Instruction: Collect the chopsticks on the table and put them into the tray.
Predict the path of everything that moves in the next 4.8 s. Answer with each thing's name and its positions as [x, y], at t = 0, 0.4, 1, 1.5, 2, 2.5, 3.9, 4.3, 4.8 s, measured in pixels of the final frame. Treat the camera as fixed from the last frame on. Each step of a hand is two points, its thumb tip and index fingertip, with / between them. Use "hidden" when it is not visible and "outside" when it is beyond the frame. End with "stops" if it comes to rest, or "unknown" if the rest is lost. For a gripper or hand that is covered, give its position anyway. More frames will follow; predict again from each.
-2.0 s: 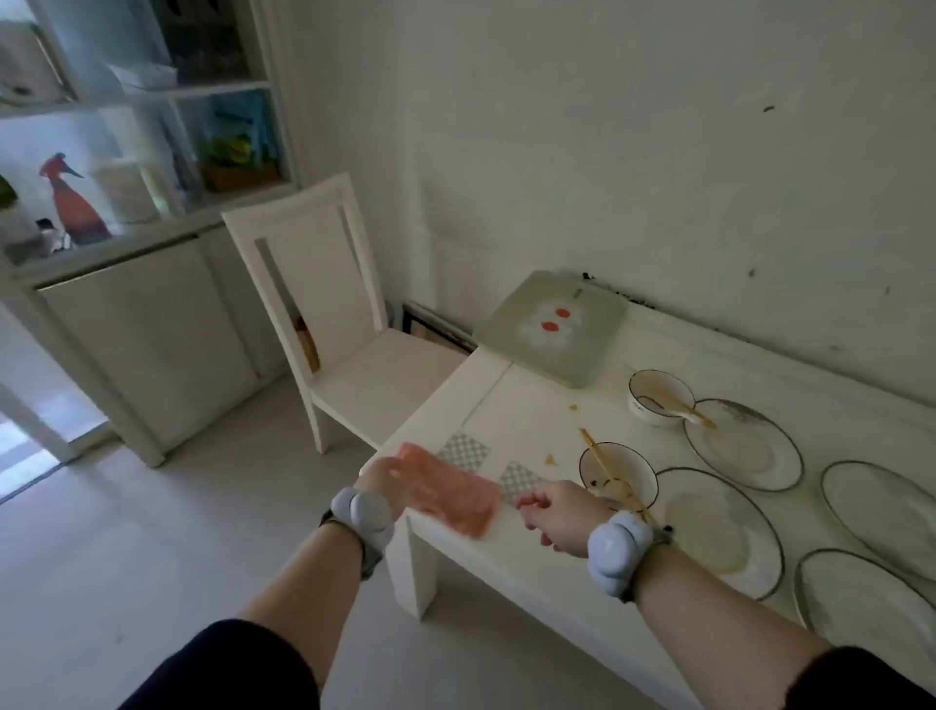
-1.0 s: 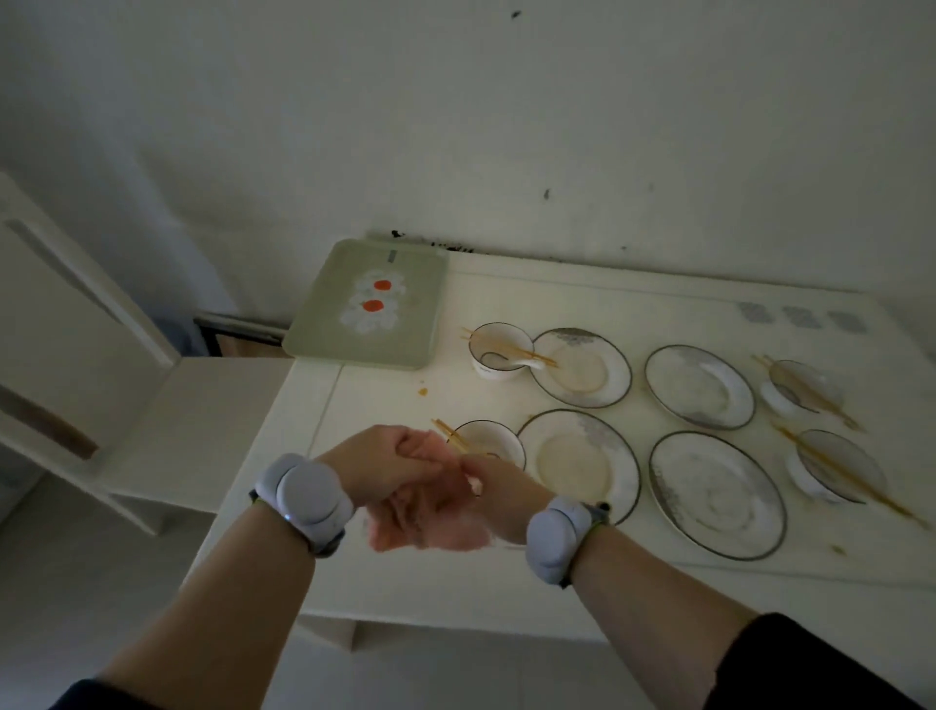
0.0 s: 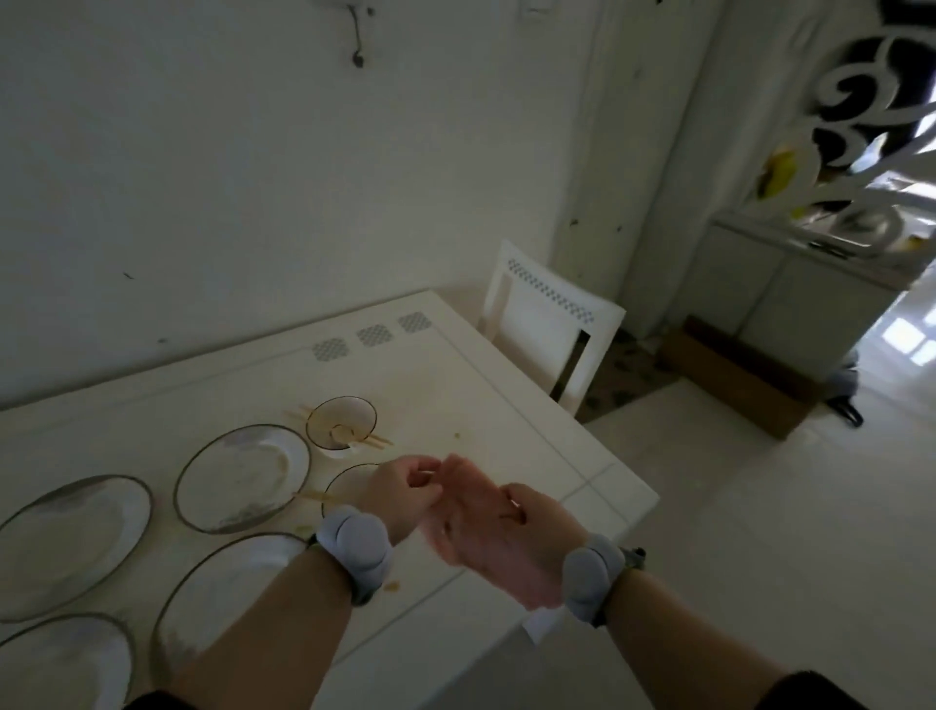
pink cloth: [486, 530] [576, 502] [564, 447] [564, 447] [564, 447] [564, 447] hidden hidden hidden
bunch of wooden chopsticks: [322, 498] [322, 498] [322, 498] [350, 500] [302, 499] [277, 495] outside outside outside
left hand: [438, 487]/[441, 464] [505, 451]/[508, 440] [425, 466]/[429, 464] [315, 530]/[323, 525] [284, 490]/[299, 486] [251, 469]/[281, 471] outside outside outside
right hand: [497, 519]/[493, 512] [594, 474]/[593, 488] [469, 456]/[458, 460] [356, 504]/[365, 508] [289, 496]/[281, 495] [276, 449]/[263, 461] outside outside outside

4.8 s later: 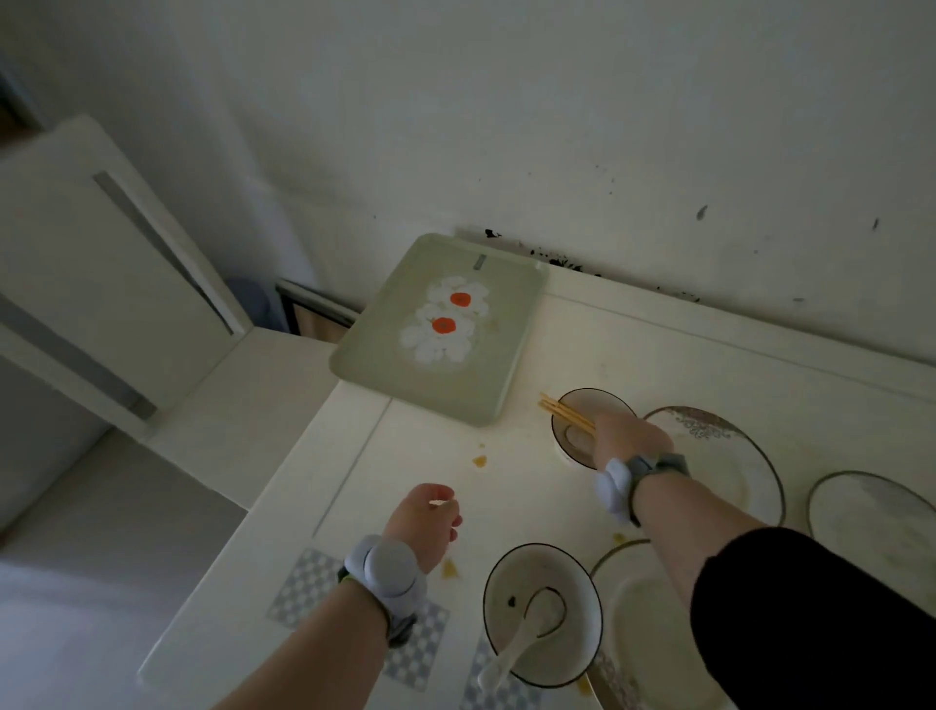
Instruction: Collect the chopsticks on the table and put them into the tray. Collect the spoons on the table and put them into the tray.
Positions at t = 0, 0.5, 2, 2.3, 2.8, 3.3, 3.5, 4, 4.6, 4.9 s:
green tray with flower print: [443, 326] [441, 328] [289, 612] [301, 600] [301, 582] stops
bunch of wooden chopsticks: [578, 419] [526, 434] outside [214, 698] outside outside stops
bunch of white ceramic spoons: [524, 637] [524, 637] [524, 637] [524, 637] [524, 637] [524, 637] [524, 637] [546, 591] [581, 541] [692, 569]
left hand: [448, 502]/[452, 492] [419, 428]/[419, 395] outside outside outside [369, 607]/[366, 574] [498, 588]/[504, 592] [531, 610]/[520, 604] [585, 553]/[627, 564] [703, 574]/[725, 616]
right hand: [605, 445]/[602, 450] [535, 442]/[549, 445] outside [265, 699]/[269, 701] outside [441, 576]/[423, 571] [560, 544]/[542, 538] [630, 488]/[614, 450] [627, 554]/[621, 527] [729, 663]/[705, 624]

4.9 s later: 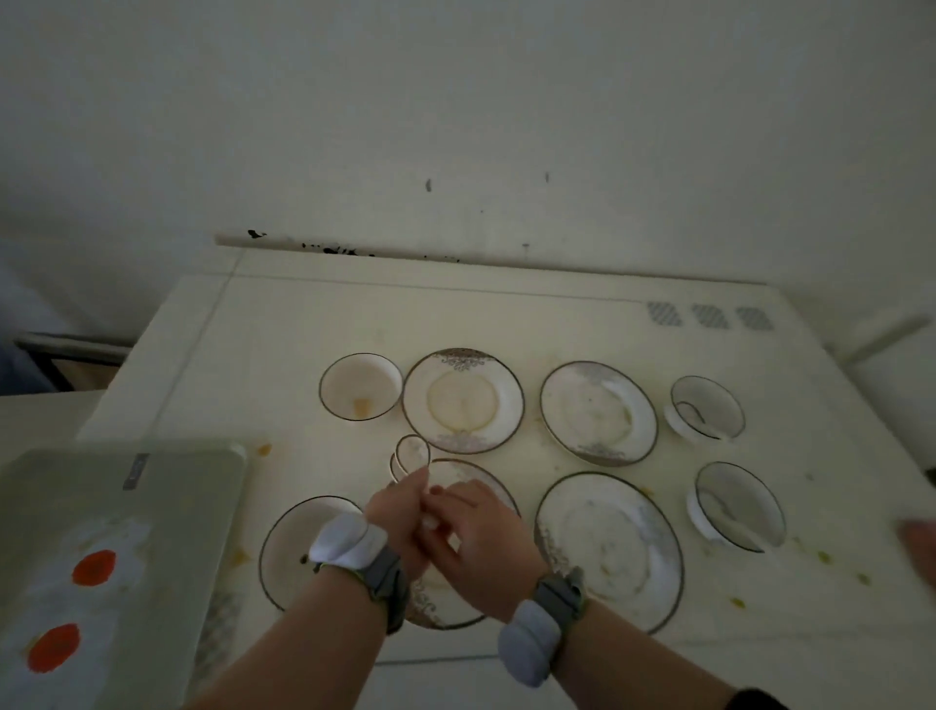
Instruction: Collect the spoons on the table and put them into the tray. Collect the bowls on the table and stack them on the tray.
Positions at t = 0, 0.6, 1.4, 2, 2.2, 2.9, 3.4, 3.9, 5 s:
bunch of white ceramic spoons: [412, 466] [667, 525] [689, 471] [666, 500] [671, 489] [396, 549] [86, 702] outside outside
left hand: [428, 467]/[439, 490] [679, 533]/[696, 533] [716, 484]/[738, 490] [684, 497]/[702, 500] [673, 469]/[709, 486] [428, 537]/[452, 542] outside outside [67, 683]/outside
right hand: [420, 518]/[417, 501] [760, 548]/[735, 528] [767, 503]/[733, 485] [736, 420]/[721, 413] [734, 447]/[719, 429] [437, 591]/[415, 545] outside outside [346, 529]/[347, 487]

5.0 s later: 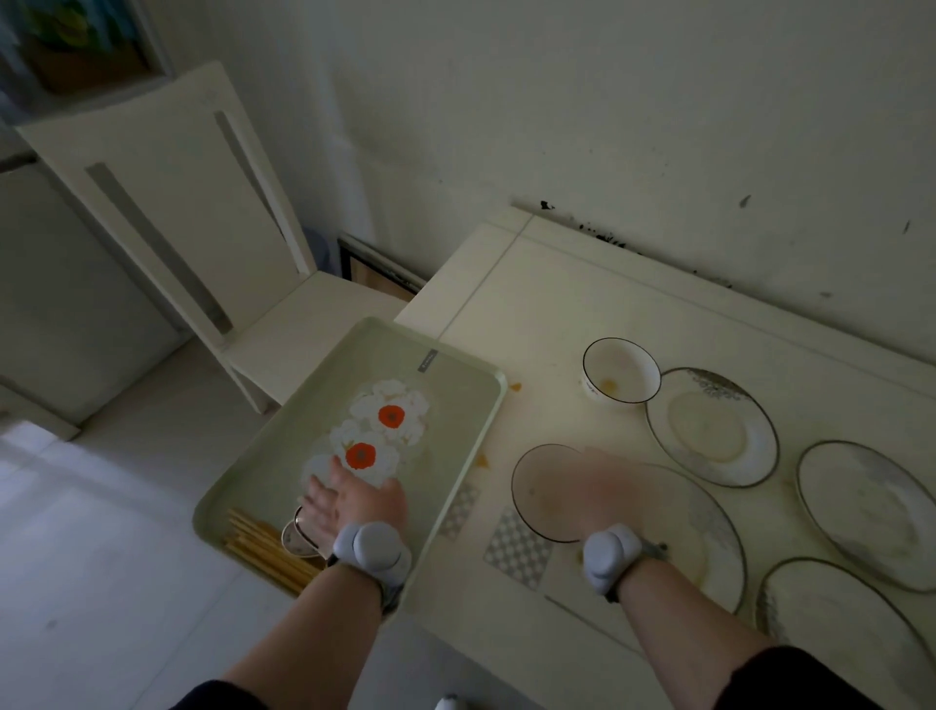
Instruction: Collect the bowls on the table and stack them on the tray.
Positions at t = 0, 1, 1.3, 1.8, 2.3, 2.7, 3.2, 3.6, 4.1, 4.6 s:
white bowl with dark rim: [556, 493] [521, 471] [523, 474] [531, 483] [540, 492] stops
white bowl with dark rim: [620, 372] [621, 373] [613, 385] [552, 460] [546, 471] stops
white bowl with dark rim: outside outside outside outside outside outside outside outside [907, 584] [684, 480]
white bowl with dark rim: outside outside outside outside outside outside outside outside outside [842, 464]
left hand: [384, 483]/[328, 460] [495, 468]/[492, 453] [500, 467]/[498, 466] unknown
right hand: [579, 486]/[588, 452] [609, 416]/[615, 388] [608, 411]/[611, 420] [567, 496]/[567, 489] [769, 591]/[739, 573] outside outside outside outside [858, 526]/[849, 523]

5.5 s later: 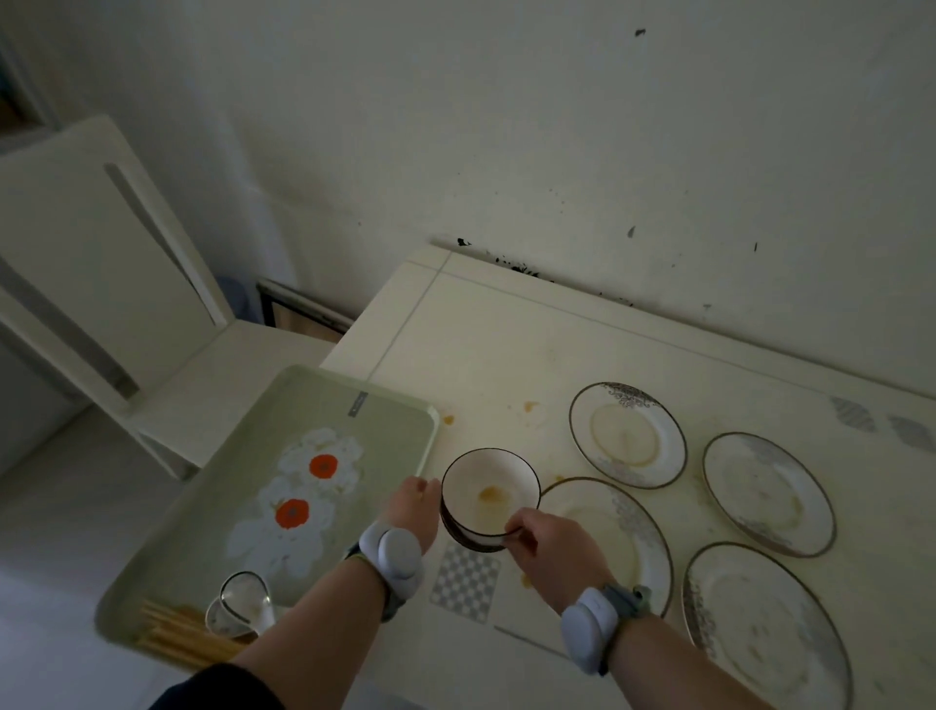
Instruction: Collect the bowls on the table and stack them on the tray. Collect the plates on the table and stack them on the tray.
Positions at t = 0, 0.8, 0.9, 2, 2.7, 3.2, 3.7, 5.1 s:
white plate with patterned rim: [627, 435] [627, 435] [627, 435] [636, 548] [623, 551] [623, 551] [623, 551] hidden
white plate with patterned rim: [766, 629] [766, 629] [766, 629] [766, 629] [768, 640] [808, 617] [646, 573] hidden
white plate with patterned rim: [769, 493] [769, 493] [769, 493] [769, 493] [769, 493] [769, 493] [769, 493] [649, 560]
left hand: [434, 479]/[428, 486] [588, 519]/[590, 510] [577, 522]/[576, 511] [594, 552]/[555, 521] [691, 608]/[677, 604] [712, 599]/[711, 601] [592, 543]/[571, 530] [582, 557]/[562, 534]
right hand: [507, 530]/[501, 529] [669, 513]/[662, 514] [670, 500]/[661, 506] [657, 599]/[670, 618] [814, 631]/[809, 632] [884, 586]/[857, 581] [691, 575]/[676, 572] [712, 599]/[707, 614]

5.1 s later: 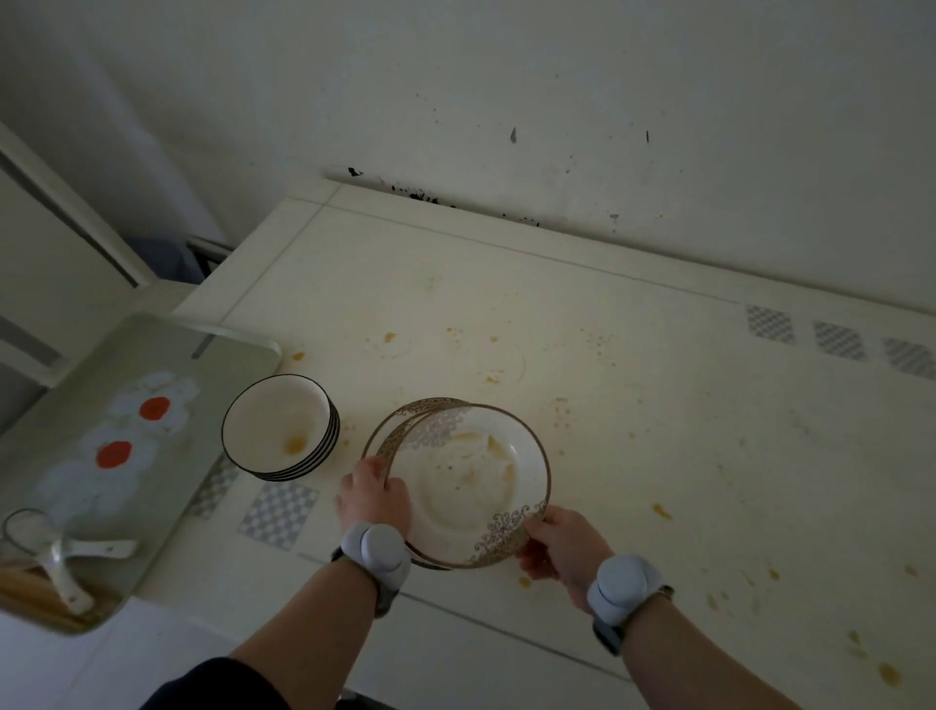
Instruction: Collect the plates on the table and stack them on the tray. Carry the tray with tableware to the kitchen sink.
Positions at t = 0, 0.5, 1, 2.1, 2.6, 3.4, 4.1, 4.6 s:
green tray with flower print: [114, 464] [114, 464] [114, 464] [114, 464] [114, 464] [114, 464] [114, 464] [141, 461]
white bowl with dark rim: [278, 425] [278, 425] [278, 425] [278, 425] [278, 425] [186, 387] [113, 402] [119, 397]
white plate with patterned rim: [467, 485] [437, 477] [460, 459] [94, 427] [79, 437] stops
left hand: [385, 484]/[379, 463] [377, 478]/[363, 462] [392, 448]/[373, 441] [32, 432]/[34, 426] [108, 385]/[105, 370] [135, 378]/[162, 376] outside [12, 580]/[29, 588]
right hand: [523, 521]/[514, 535] [499, 486]/[516, 475] [526, 458]/[529, 451] [170, 434]/[198, 431] [196, 375]/[217, 354] [231, 397]/[235, 396] [136, 372]/[167, 396] [172, 412]/[197, 409]

